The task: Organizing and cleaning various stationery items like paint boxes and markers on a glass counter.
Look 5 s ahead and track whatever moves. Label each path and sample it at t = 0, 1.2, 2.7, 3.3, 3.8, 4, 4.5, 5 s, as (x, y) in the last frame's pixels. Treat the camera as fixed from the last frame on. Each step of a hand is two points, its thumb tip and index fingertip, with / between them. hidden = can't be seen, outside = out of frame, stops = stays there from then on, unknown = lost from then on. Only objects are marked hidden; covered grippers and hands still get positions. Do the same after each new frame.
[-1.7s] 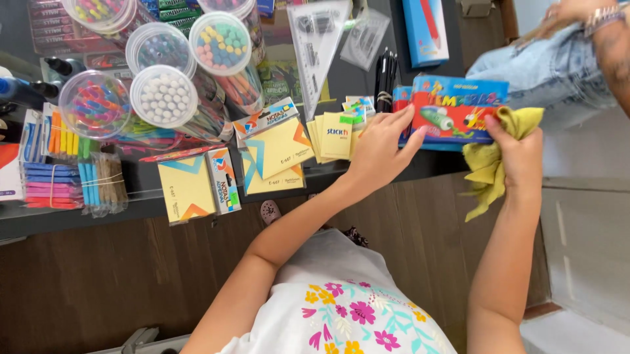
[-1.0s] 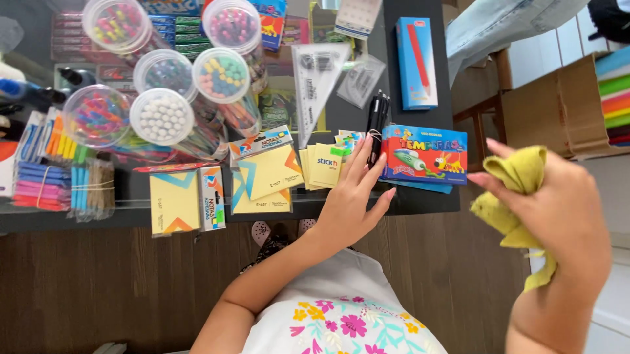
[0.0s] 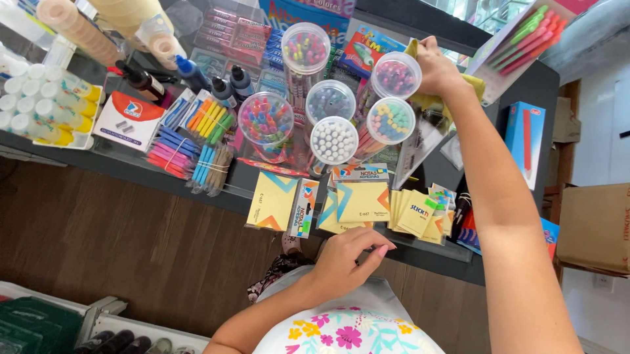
yellow cleaning cloth: (443, 84) (475, 282) (484, 248) (453, 237) (423, 272) (404, 275) (463, 259) (436, 164)
blue and red tempera paint box: (372, 51) (407, 230) (394, 242) (385, 214) (433, 224) (436, 231) (420, 198) (423, 223)
left hand: (383, 247)/(392, 249) (351, 223)/(368, 185) (377, 240)/(389, 218) (378, 219)/(376, 191) (403, 227)/(408, 191) (406, 228)/(411, 190) (378, 215)/(376, 184) (381, 217)/(380, 190)
right hand: (400, 87)/(413, 62) (414, 293)/(461, 221) (412, 265)/(429, 230) (386, 267)/(388, 234) (507, 258)/(478, 214) (488, 261)/(456, 221) (474, 237)/(487, 216) (515, 213)/(499, 177)

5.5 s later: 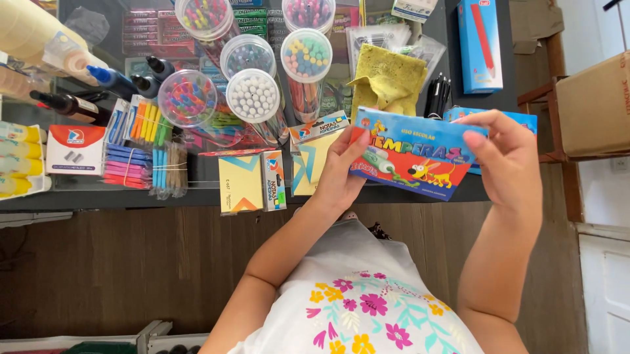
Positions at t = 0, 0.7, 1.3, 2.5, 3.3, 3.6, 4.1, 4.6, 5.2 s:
blue and red tempera paint box: (413, 154) (414, 184) (400, 166) (393, 178) (386, 174) (376, 178) (400, 161) (407, 151) (382, 165)
left hand: (367, 136)/(368, 132) (359, 215)/(367, 186) (345, 159)/(356, 138) (394, 156)/(390, 147) (350, 164)/(369, 145) (336, 159)/(347, 151) (375, 151)/(374, 143) (378, 164)/(347, 157) (341, 163)/(329, 148)
right hand: (470, 134)/(463, 129) (481, 175)/(465, 165) (435, 171)/(443, 152) (424, 169)/(449, 148) (414, 165)/(432, 147) (412, 164)/(427, 152) (428, 159)/(451, 142) (465, 143)/(471, 133) (442, 145)/(447, 154)

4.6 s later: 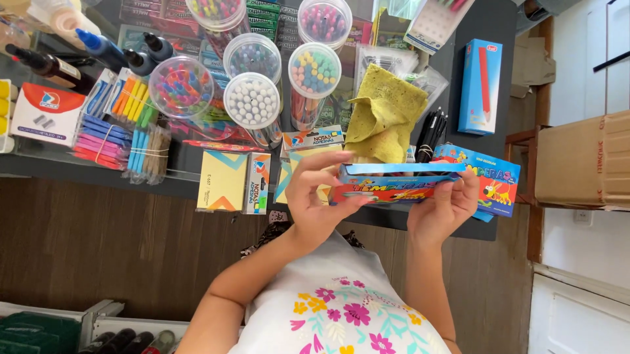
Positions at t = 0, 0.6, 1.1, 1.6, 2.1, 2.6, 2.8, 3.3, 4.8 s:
blue and red tempera paint box: (399, 185) (371, 191) (369, 235) (388, 262) (405, 271) (374, 207) (362, 203) (354, 189) (346, 191)
orange paint tube with white cap: hidden hidden hidden hidden hidden hidden hidden (415, 172) (480, 165)
left hand: (370, 197)/(340, 184) (332, 184)/(322, 167) (309, 245)/(304, 246) (335, 303)/(327, 299) (377, 319)/(367, 323) (356, 229)/(356, 234) (345, 213)/(350, 206) (319, 193)/(314, 176) (310, 196)/(301, 179)
right hand: (454, 184)/(461, 175) (432, 182)/(435, 191) (435, 245)/(436, 240) (470, 280)/(467, 275) (479, 321)/(487, 287) (380, 205)/(390, 219) (345, 211)/(362, 207) (451, 171)/(444, 171) (491, 173)/(476, 145)

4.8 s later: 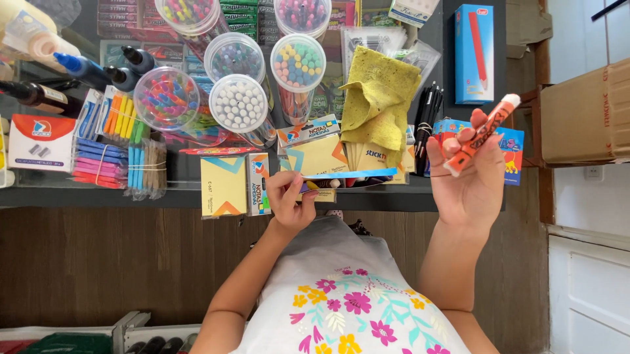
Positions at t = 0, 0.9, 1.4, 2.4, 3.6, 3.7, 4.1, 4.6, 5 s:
blue and red tempera paint box: (348, 179) (344, 178) (341, 182) (345, 178) (345, 188) (347, 188) (348, 193) (344, 183) (337, 183)
orange paint tube with white cap: (481, 136) (472, 156) (457, 153) (422, 172) hidden hidden hidden hidden hidden
left hand: (313, 189)/(301, 173) (318, 183)/(294, 173) (311, 186)/(293, 174) (312, 187)/(292, 178) (309, 191)/(308, 191) (309, 192)/(307, 192) (311, 200)/(311, 199) (304, 193)/(307, 186) (301, 195)/(301, 188)
right hand: (493, 142)/(475, 115) (483, 160)/(464, 136) (464, 161)/(452, 138) (411, 174)/(419, 162) unknown

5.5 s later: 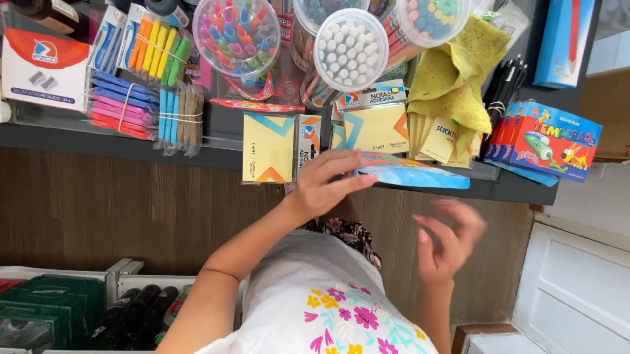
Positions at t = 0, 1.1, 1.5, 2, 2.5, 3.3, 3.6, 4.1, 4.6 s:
blue and red tempera paint box: (411, 172) (401, 174) (399, 171) (404, 171) (402, 174) (400, 171) (418, 164) (393, 159) (418, 156)
left hand: (360, 171)/(373, 175) (367, 181)/(363, 179) (369, 187)/(363, 181) (376, 191)/(360, 188) (399, 204)/(380, 190) (420, 185)/(425, 156) (421, 158)/(417, 151) (413, 165)/(410, 177) (408, 169)/(402, 163)
right hand: (411, 221)/(412, 208) (420, 195)/(436, 177) (421, 193)/(434, 180) (441, 196)/(460, 188) (409, 191)/(426, 183) (410, 181)/(437, 187) (422, 164)/(429, 174) (432, 159)/(432, 181) (413, 166)/(431, 160)

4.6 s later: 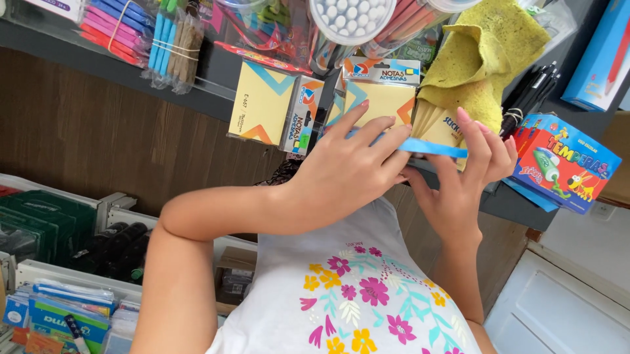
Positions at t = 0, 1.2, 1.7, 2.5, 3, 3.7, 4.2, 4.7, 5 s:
yellow cleaning cloth: (480, 61) (480, 61) (480, 61) (480, 61) (480, 61) (480, 61) (490, 50) (540, 47) (621, 107)
blue and red tempera paint box: (411, 149) (398, 129) (408, 140) (390, 137) (390, 136) (391, 133) (397, 136) (404, 150) (401, 133)
left hand: (398, 161)/(392, 153) (374, 134)/(375, 131) (357, 129)/(370, 128) (323, 124)/(355, 130) (345, 139)/(351, 130) (343, 122)/(352, 130) (358, 136)/(343, 127) (371, 150)/(387, 131) (370, 156)/(381, 116)
right hand: (405, 160)/(425, 157) (457, 146)/(465, 154) (452, 155)/(447, 156) (436, 157)/(440, 151) (425, 154)/(441, 150) (427, 151)/(433, 147) (420, 66)/(486, 12) (572, 57)/(592, 52) outside

